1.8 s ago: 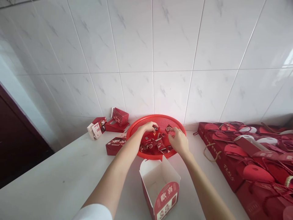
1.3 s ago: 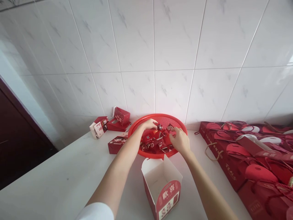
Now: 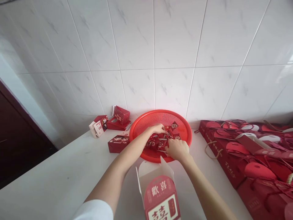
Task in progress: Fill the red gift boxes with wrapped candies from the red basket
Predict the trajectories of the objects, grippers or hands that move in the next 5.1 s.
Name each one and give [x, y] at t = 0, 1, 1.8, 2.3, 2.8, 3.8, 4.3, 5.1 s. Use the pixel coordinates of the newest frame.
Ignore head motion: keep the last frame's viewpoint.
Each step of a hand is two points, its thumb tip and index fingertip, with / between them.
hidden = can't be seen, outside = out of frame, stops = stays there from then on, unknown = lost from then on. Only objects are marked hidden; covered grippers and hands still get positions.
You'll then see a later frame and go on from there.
red plastic basket: [160, 134] [169, 129] [167, 123] [169, 121] stops
open red gift box: [159, 194] [161, 203] stops
bunch of wrapped candies: hidden hidden hidden [169, 139] [169, 141] [168, 150] [169, 152] [168, 153]
left hand: [168, 134]/[164, 134] [175, 134]/[175, 135] [166, 127]/[167, 127] [166, 142]/[166, 136] [168, 146]/[170, 140] [165, 145]/[165, 135] [169, 149]/[168, 140] [168, 144]/[166, 141]
right hand: [169, 145]/[169, 148] [166, 148]/[166, 151] [160, 151]/[165, 147] [168, 145]/[169, 139] [169, 144]/[171, 144] [169, 143]/[171, 149] [169, 143]/[167, 148] [167, 146]/[165, 146]

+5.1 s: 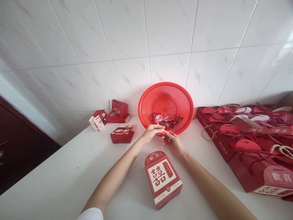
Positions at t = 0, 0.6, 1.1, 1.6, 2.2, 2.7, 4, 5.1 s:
left hand: [166, 131]/[165, 129] [168, 139]/[168, 137] [158, 126]/[161, 125] [159, 124]/[161, 124] [163, 122]/[163, 119] [165, 118]/[165, 118] [174, 121]/[174, 118] [168, 121]/[169, 117]

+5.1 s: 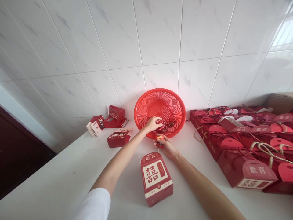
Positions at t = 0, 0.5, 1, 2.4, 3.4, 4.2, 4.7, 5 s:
bunch of wrapped candies: [159, 141] [159, 140] [160, 141] [158, 140] [156, 142] stops
left hand: [162, 124]/[163, 120] [171, 122]/[174, 123] [161, 120]/[164, 118] [156, 139]/[158, 131] [155, 141]/[157, 142] [155, 142]/[156, 145] [154, 140]/[154, 144] [153, 139]/[154, 143]
right hand: [157, 138]/[157, 135] [157, 139]/[156, 135] [158, 138]/[157, 135] [158, 137]/[156, 137] [156, 141]/[155, 139] [155, 144]/[155, 143] [152, 145]/[153, 144] [152, 143]/[152, 141]

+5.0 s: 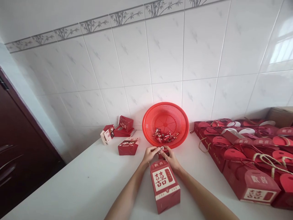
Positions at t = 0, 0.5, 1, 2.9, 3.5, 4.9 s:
open red gift box: [165, 185] [165, 185] [165, 185] [166, 175] [165, 177] [165, 177]
bunch of wrapped candies: [162, 152] [163, 151] [162, 151] [168, 147] [172, 149] [164, 150]
left hand: [161, 147]/[161, 151] [161, 147]/[162, 150] [160, 146]/[162, 150] [163, 176]/[160, 181] [158, 142]/[159, 145] [161, 147]/[161, 150]
right hand: [160, 150]/[160, 149] [160, 149]/[160, 149] [162, 148]/[161, 148] [167, 147]/[167, 151] [170, 146]/[170, 148] [169, 149]/[168, 148]

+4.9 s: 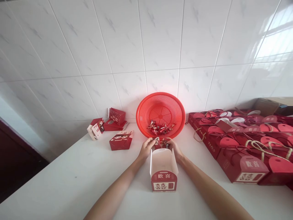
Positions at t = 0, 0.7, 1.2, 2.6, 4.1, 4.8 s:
left hand: [157, 140]/[157, 142] [155, 138]/[156, 140] [157, 140]/[157, 142] [161, 145]/[160, 140] stops
right hand: [166, 141]/[165, 140] [162, 143]/[164, 140] [160, 145]/[160, 141] [162, 143]/[162, 140] stops

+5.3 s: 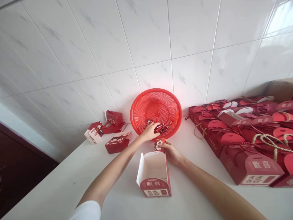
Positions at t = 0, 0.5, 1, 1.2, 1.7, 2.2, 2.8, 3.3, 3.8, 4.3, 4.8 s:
red and white candy packet: hidden [153, 125] [152, 116] [153, 119] [156, 131] [156, 131] [156, 131] [156, 131] hidden hidden hidden
red candy packet: hidden hidden hidden hidden hidden [158, 120] [149, 120] [158, 122] hidden hidden hidden
left hand: [159, 133]/[161, 124] [156, 124]/[156, 119] [151, 114]/[152, 109] [153, 118]/[155, 112] [155, 123]/[159, 119] [157, 120]/[159, 118] [147, 118]/[147, 114] [155, 122]/[159, 120] [165, 125]/[164, 124] [160, 123]/[160, 120] [159, 127]/[159, 128]

